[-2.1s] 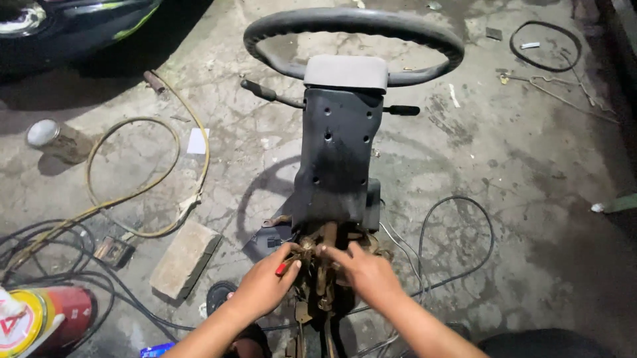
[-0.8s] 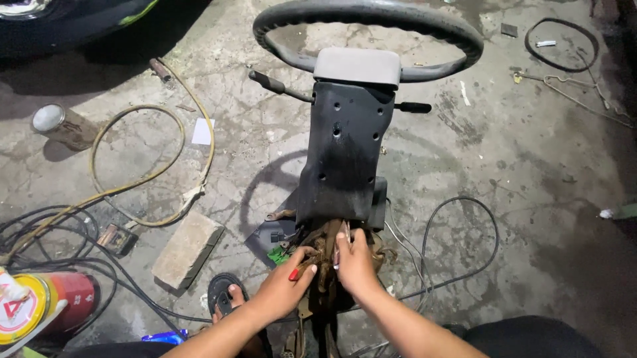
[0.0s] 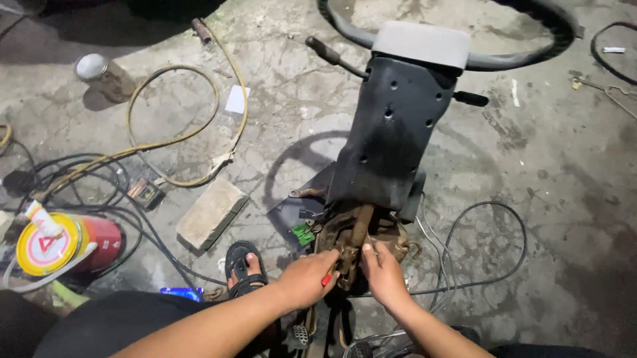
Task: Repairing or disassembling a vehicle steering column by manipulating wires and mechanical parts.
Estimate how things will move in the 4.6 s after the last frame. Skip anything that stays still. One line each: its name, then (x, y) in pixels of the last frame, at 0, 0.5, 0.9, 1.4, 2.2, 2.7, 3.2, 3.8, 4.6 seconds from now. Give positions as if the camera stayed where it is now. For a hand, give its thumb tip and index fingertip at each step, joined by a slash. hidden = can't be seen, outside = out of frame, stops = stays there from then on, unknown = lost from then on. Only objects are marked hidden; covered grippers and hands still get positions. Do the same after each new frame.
paintbrush with red-tipped wooden handle: (331, 272) (306, 301) (319, 266) (322, 266) (324, 253) (322, 258) (326, 273) (328, 273) (328, 278)
small brown wire brush: (372, 249) (350, 259) (337, 279) (340, 276) (366, 274) (356, 275) (372, 279) (362, 281) (361, 269)
left hand: (339, 274)/(334, 268) (299, 306)/(311, 291) (319, 275)/(315, 259) (328, 272)/(324, 268) (336, 253)/(325, 255) (334, 263)/(326, 256) (333, 278)/(327, 270) stops
right hand: (367, 244)/(360, 250) (353, 269)/(353, 263) (357, 298)/(343, 278) (350, 288)/(339, 270) (382, 287)/(365, 278) (365, 291)/(351, 276) (376, 287)/(375, 277) (365, 291)/(366, 293) (364, 280)/(365, 264)

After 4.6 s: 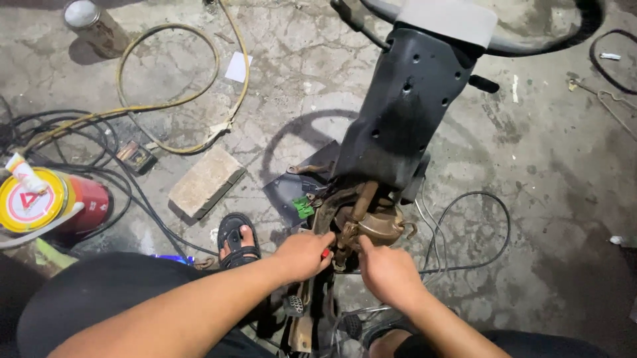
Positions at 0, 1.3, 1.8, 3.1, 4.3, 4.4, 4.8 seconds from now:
small brown wire brush: (359, 245) (355, 246) (359, 245) (394, 223) (395, 230) (386, 235) (373, 235)
left hand: (331, 255)/(329, 245) (332, 262)/(327, 254) (328, 245)/(321, 244) (327, 258)/(327, 247) (328, 262)/(327, 249) (328, 265)/(330, 252) (319, 262)/(324, 246)
right hand: (362, 254)/(363, 240) (359, 258)/(359, 249) (360, 254)/(363, 251) (393, 235)/(394, 221) (393, 239)/(388, 223) (380, 245)/(380, 225) (371, 246)/(368, 232)

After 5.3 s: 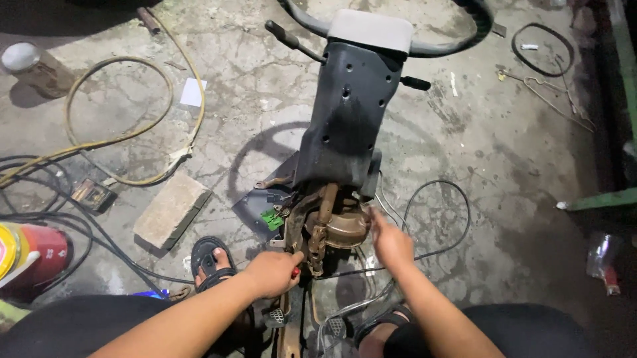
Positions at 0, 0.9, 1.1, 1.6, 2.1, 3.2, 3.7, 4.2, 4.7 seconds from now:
paintbrush with red-tipped wooden handle: (296, 271) (297, 275) (295, 275) (294, 273) (295, 273) (343, 257) (342, 246) (346, 240) (338, 236)
small brown wire brush: (370, 215) (385, 225) (383, 222) (361, 223) (359, 226) (375, 228) (378, 221) (363, 233) (367, 217)
left hand: (297, 274)/(297, 264) (299, 279)/(302, 260) (297, 279)/(298, 264) (295, 277)/(299, 260) (294, 280)/(300, 258) (346, 253)/(354, 238) (346, 246)/(343, 237) (353, 239)/(348, 230) (351, 238)/(339, 233)
right hand: (376, 222)/(373, 207) (383, 227)/(378, 227) (383, 223)/(384, 218) (360, 230)/(354, 213) (362, 235)/(351, 218) (375, 239)/(379, 228) (377, 227)/(379, 218) (360, 241)/(364, 232) (368, 235)/(369, 214)

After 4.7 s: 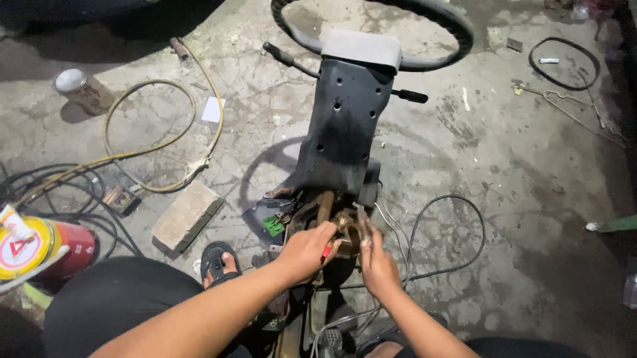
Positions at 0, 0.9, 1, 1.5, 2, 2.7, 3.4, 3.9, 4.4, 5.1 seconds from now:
paintbrush with red-tipped wooden handle: (331, 242) (297, 231) (291, 218) (265, 190) (292, 207) (259, 209) (277, 232) (280, 223) (281, 224) (304, 239)
small brown wire brush: (363, 225) (366, 183) (366, 177) (337, 179) (333, 182) (319, 205) (305, 193) (327, 194) (344, 214) (320, 259)
green electrical connector: (274, 226) (274, 226) (274, 226) (274, 226) (269, 221) (262, 215) (285, 220) (290, 222) (289, 226) (305, 232)
left hand: (343, 244)/(333, 239) (301, 235)/(302, 221) (299, 224)/(300, 205) (272, 182)/(264, 181) (296, 219)/(294, 210) (272, 226)/(263, 217) (294, 235)/(289, 209) (302, 241)/(294, 207) (306, 238)/(292, 214) (290, 212)/(305, 223)
right hand: (363, 243)/(367, 223) (364, 204)/(371, 173) (364, 197)/(374, 168) (342, 204)/(341, 176) (337, 204)/(336, 175) (305, 217)/(311, 211) (289, 205)/(285, 206) (314, 209)/(330, 199) (341, 228)/(357, 185) (294, 266)/(302, 249)

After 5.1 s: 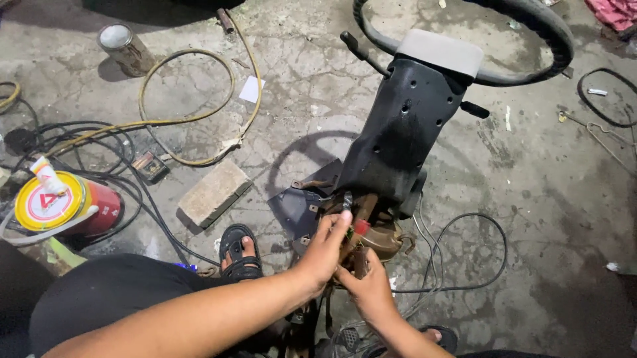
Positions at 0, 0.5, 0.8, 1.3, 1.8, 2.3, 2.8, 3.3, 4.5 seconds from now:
paintbrush with red-tipped wooden handle: (353, 242) (447, 250) (427, 255) (427, 252) (401, 281) (417, 260) (431, 234) (411, 256) (402, 264)
small brown wire brush: (361, 263) (445, 242) (445, 263) (436, 247) (414, 284) (433, 266) (445, 230) (431, 252) (424, 252)
left hand: (345, 213)/(352, 224) (353, 248)/(361, 226) (346, 247)/(360, 218) (349, 249)/(365, 211) (343, 239)/(361, 206) (353, 235)/(362, 214) (343, 235)/(360, 213) (338, 236)/(360, 212) (349, 240)/(359, 223)
right hand: (335, 266)/(342, 249) (424, 249)/(414, 250) (414, 255)/(410, 256) (418, 251)/(412, 232) (393, 275)/(379, 273) (414, 257)/(400, 244) (434, 226)/(414, 227) (405, 243)/(383, 253) (397, 255)/(381, 258)

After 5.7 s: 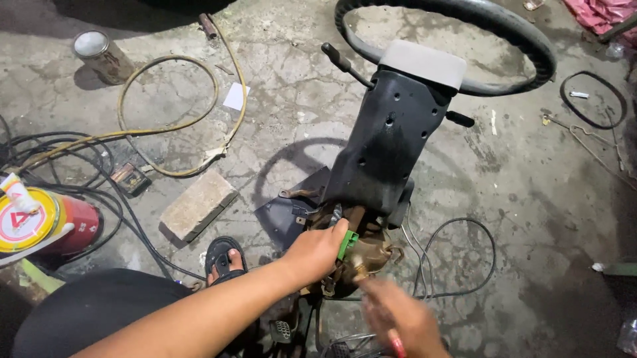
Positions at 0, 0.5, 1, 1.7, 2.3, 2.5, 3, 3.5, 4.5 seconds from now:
paintbrush with red-tipped wooden handle: (376, 303) (393, 280) (389, 281) (370, 283) (380, 263) (381, 260) (355, 265) (376, 245) (400, 239)
small brown wire brush: hidden hidden (401, 294) (401, 288) (401, 283) (404, 293) (371, 292) (398, 272) (419, 253)
green electrical connector: (347, 245) (347, 246) (346, 247) (342, 248) (341, 245) (344, 243) (344, 231) (340, 240) (341, 248)
left hand: (329, 252)/(343, 223) (335, 252)/(344, 233) (324, 255)/(345, 223) (325, 253)/(343, 222) (326, 252)/(339, 221) (320, 252)/(341, 221) (344, 248)/(337, 232) (323, 257)/(339, 222) (320, 250)/(340, 225)
right hand: (367, 308)/(359, 283) (392, 294)/(379, 261) (377, 287)/(371, 274) (369, 294)/(349, 274) (381, 279)/(364, 270) (388, 281)/(375, 262) (365, 284)/(354, 260) (384, 262)/(378, 239) (400, 249)/(406, 227)

